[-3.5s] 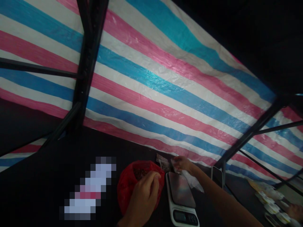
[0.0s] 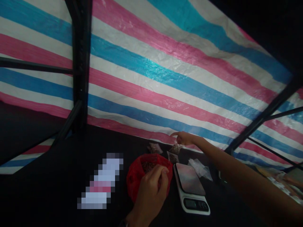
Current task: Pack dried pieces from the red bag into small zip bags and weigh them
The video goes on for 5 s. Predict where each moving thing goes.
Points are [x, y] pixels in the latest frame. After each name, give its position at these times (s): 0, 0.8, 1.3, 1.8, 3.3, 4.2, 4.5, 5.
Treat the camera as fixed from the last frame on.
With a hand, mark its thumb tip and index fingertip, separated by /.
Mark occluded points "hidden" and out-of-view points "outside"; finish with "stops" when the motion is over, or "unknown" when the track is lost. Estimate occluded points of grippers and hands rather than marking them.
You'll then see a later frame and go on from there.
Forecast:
filled small zip bag: [177, 148] [154, 152] [148, 153] [148, 154] [146, 154] [154, 155] [179, 163] [186, 174]
filled small zip bag: [173, 157] [167, 157] [184, 152] [191, 180] [191, 180] [170, 152] stops
left hand: [163, 169]/[170, 177] [157, 155]/[157, 155] [156, 157]/[151, 153] [154, 159]/[149, 153] [152, 158]/[144, 150] [158, 161]/[154, 151] [162, 165]/[157, 151] [155, 163]/[155, 154]
right hand: [173, 143]/[170, 138] [162, 158]/[160, 154] [186, 151]/[183, 153] [188, 161]/[186, 161] [183, 169]/[180, 165] [164, 143]/[161, 141] [177, 158]/[180, 162] [185, 162]/[184, 158]

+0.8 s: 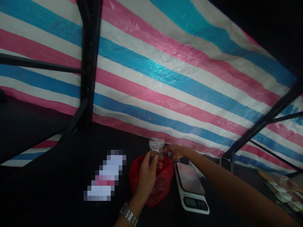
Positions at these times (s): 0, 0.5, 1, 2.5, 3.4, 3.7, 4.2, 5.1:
filled small zip bag: [156, 149] [151, 151] [151, 152] [148, 151] [156, 153] [181, 162] [187, 174] [187, 172]
filled small zip bag: [168, 156] [185, 152] [191, 179] [192, 180] [172, 152] stops
left hand: [159, 153]/[159, 153] [158, 155]/[153, 151] [157, 156]/[151, 151] [154, 156]/[146, 148] [160, 159]/[156, 150] [163, 163]/[159, 149] [157, 160]/[157, 152] [170, 182]/[175, 181]
right hand: [163, 157]/[162, 153] [187, 151]/[184, 153] [189, 161]/[187, 161] [183, 169]/[181, 165] [166, 142]/[163, 140] [179, 157]/[181, 161] [186, 162]/[185, 158] [184, 160]/[183, 164]

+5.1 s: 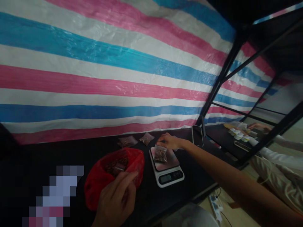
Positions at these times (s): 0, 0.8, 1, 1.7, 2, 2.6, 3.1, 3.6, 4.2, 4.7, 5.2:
filled small zip bag: [160, 154] [141, 139] [141, 140] stops
clear small zip bag: hidden hidden hidden [173, 144] [173, 144] [149, 168] [123, 153] [126, 150] [127, 159] [112, 164] [124, 174]
right hand: [156, 144]/[157, 147] [142, 135]/[142, 132] [141, 137]/[142, 135] [171, 145]/[170, 142] [170, 145]/[169, 142] [150, 158]/[148, 156] [127, 158]/[131, 142] [124, 163]/[129, 146] [135, 148]/[139, 139] [120, 165]/[127, 147] [120, 177]/[122, 157]

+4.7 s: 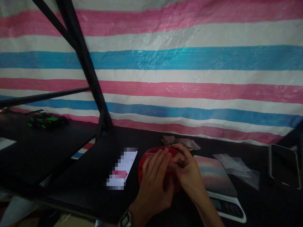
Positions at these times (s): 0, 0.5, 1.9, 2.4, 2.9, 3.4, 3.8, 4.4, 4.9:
clear small zip bag: [159, 158] [167, 171] [144, 166] [151, 172] [147, 162] [146, 155] [143, 155] [145, 155] [155, 161]
red plastic bag: [159, 170] [159, 170] [159, 170] [159, 170] [166, 172] [167, 171] [166, 173] [164, 170] [163, 168]
small clear scoop cup: hidden hidden [160, 163] [168, 168] [173, 166] [173, 165] [172, 166] [164, 163] [163, 161]
left hand: [166, 172]/[171, 155] [171, 182]/[169, 157] [145, 165]/[149, 163] [153, 167]/[156, 173] [149, 153]/[152, 158] [159, 155]/[152, 153] [156, 157]/[151, 152] [155, 153]/[149, 149] [150, 164]/[156, 150]
right hand: [165, 162]/[172, 147] [164, 172]/[166, 154] [160, 163]/[156, 159] [174, 169]/[162, 162] [177, 167]/[168, 156] [175, 170]/[167, 161] [175, 168]/[169, 158] [164, 164]/[161, 158] [164, 163]/[162, 156]

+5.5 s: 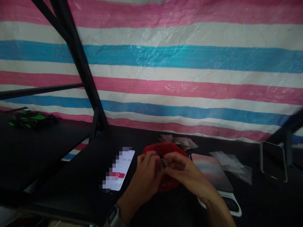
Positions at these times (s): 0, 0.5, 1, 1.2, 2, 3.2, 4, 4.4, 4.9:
clear small zip bag: [160, 165] [160, 161] [160, 159] [158, 157] [149, 166] [143, 184] [138, 174] [137, 170] [142, 166]
small clear scoop cup: [166, 163] [166, 158] [166, 158] [164, 156] [169, 161] hidden [170, 173] [166, 169] [161, 163]
left hand: [158, 167]/[161, 162] [160, 166]/[161, 152] [162, 164]/[164, 148] [161, 163]/[161, 147] [150, 157]/[154, 158] [152, 182]/[146, 178] [151, 172]/[143, 169] [151, 170]/[141, 165] [151, 164]/[142, 155]
right hand: [164, 170]/[162, 158] [164, 163]/[162, 154] [171, 162]/[159, 153] [170, 158]/[160, 151] [179, 164]/[168, 155] [172, 164]/[170, 155] [173, 176]/[162, 168] [167, 176]/[156, 167] [164, 168]/[158, 162]

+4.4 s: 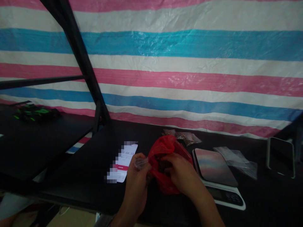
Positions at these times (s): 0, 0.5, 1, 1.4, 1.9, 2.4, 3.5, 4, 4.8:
clear small zip bag: [141, 163] [145, 160] [158, 165] [156, 163] [147, 162] [139, 158] [139, 155] [151, 164] [150, 162]
red plastic bag: [168, 164] [166, 164] [166, 164] [166, 164] [166, 164] [164, 166] [160, 172] stops
small clear scoop cup: [169, 162] [164, 157] [163, 163] [161, 161] [173, 159] [169, 162] [160, 157] [156, 165] [155, 160]
left hand: [155, 163]/[145, 159] [154, 157]/[145, 148] [160, 167]/[161, 155] [158, 166]/[158, 152] [155, 157]/[144, 150] [152, 156]/[141, 148] [146, 153]/[137, 143] [154, 166]/[153, 154] [155, 164]/[157, 150]
right hand: [170, 169]/[159, 161] [167, 162]/[161, 155] [168, 166]/[156, 157] [170, 161]/[152, 157] [180, 161]/[170, 153] [171, 165]/[164, 158] [163, 164]/[155, 155] [160, 168]/[146, 162] [166, 164]/[146, 154]

